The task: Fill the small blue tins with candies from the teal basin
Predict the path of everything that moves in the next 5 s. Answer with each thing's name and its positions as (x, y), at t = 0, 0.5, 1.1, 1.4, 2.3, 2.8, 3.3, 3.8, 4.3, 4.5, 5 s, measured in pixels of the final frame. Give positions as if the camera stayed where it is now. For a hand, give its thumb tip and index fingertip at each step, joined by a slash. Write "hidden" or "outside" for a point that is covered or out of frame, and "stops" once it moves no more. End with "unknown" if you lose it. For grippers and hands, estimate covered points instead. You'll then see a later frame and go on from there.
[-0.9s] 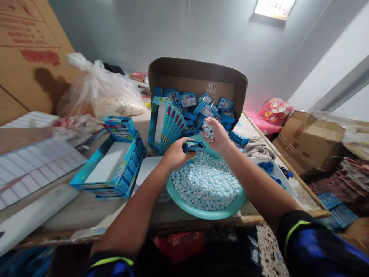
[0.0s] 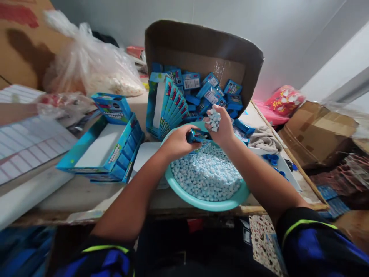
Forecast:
small blue candy tin: (199, 137) (197, 138) (197, 134) (195, 134) (196, 135) (194, 135) (195, 135) (195, 134) (189, 130) (189, 126) (186, 127)
handful of blue and white candies: (213, 120) (208, 122) (211, 118) (209, 121) (209, 120) (205, 123) (207, 123) (209, 122) (205, 123) (199, 120) hidden
left hand: (201, 146)/(200, 132) (199, 145)/(199, 132) (200, 142)/(195, 127) (200, 143)/(196, 128) (200, 144)/(196, 127) (199, 143)/(194, 126) (199, 143)/(196, 128) (200, 141)/(197, 126) (199, 136)/(192, 120) (195, 131)/(186, 116) (195, 132)/(187, 117)
right hand: (213, 105)/(214, 110) (207, 107)/(208, 111) (210, 99)/(209, 108) (209, 102)/(208, 109) (211, 106)/(211, 111) (210, 105)/(210, 113) (210, 102)/(210, 114) (211, 99)/(208, 113) (210, 95)/(203, 111) (205, 99)/(198, 108) (188, 119)/(188, 112)

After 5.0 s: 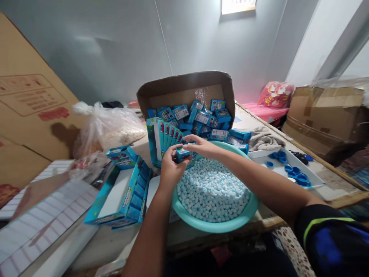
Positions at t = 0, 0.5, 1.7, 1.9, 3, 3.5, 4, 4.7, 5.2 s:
left hand: (192, 156)/(183, 145) (192, 156)/(182, 144) (192, 156)/(182, 144) (190, 154)/(180, 143) (182, 151)/(173, 140) (181, 150)/(169, 139) (183, 148)/(170, 139) stops
right hand: (182, 148)/(182, 141) (182, 147)/(184, 147) (188, 144)/(188, 148) (191, 141)/(188, 144) (189, 136)/(189, 147) (192, 172)/(196, 166) (190, 192)/(190, 174) (191, 198)/(192, 186) (185, 185)/(189, 185)

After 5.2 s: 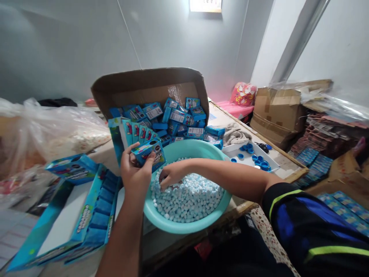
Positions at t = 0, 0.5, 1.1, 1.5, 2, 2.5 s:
small blue candy tin: (150, 155) (145, 153) (152, 158) (162, 160) (168, 162) (167, 161)
handful of blue and white candies: hidden hidden (172, 146) (177, 141) (177, 141) (171, 144)
left hand: (155, 152)/(138, 142) (152, 152)/(134, 144) (157, 155)/(144, 147) (170, 164)/(162, 152) (174, 168)/(168, 155) (173, 167)/(166, 155)

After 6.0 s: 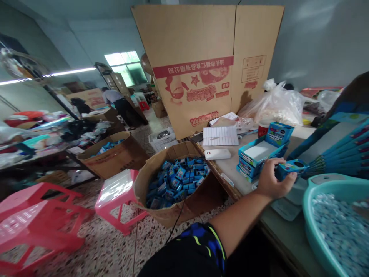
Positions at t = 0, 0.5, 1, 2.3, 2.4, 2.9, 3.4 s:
small blue candy tin: (292, 169) (292, 170) (290, 166) (294, 163) (294, 163) (282, 161) (280, 122)
left hand: (299, 178)/(286, 163) (299, 176)/(288, 163) (294, 170)/(286, 162) (264, 149)/(256, 150) (266, 152)/(250, 143) (263, 157)/(251, 145) (263, 161)/(253, 151)

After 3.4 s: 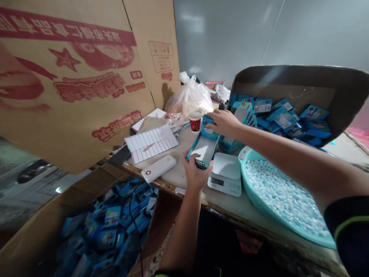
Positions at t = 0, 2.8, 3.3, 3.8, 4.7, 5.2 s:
fanned stack of blue display boxes: (239, 123) hidden (244, 129) (240, 128) (233, 128) (237, 123)
left hand: (210, 162)/(200, 157) (211, 166)/(198, 158) (210, 159)/(198, 152) (211, 160)/(197, 152) (209, 158)/(197, 152) (210, 160)/(193, 150)

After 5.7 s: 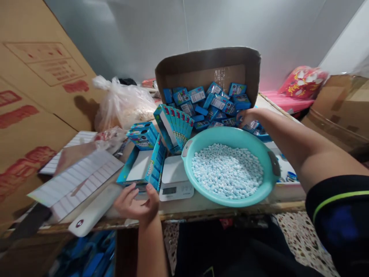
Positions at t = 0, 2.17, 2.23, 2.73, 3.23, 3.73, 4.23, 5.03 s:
small blue candy tin: hidden hidden hidden (201, 139) (201, 138) (210, 146) stops
handful of blue and white candies: hidden hidden hidden hidden (223, 153) (217, 123) (220, 132) (219, 134)

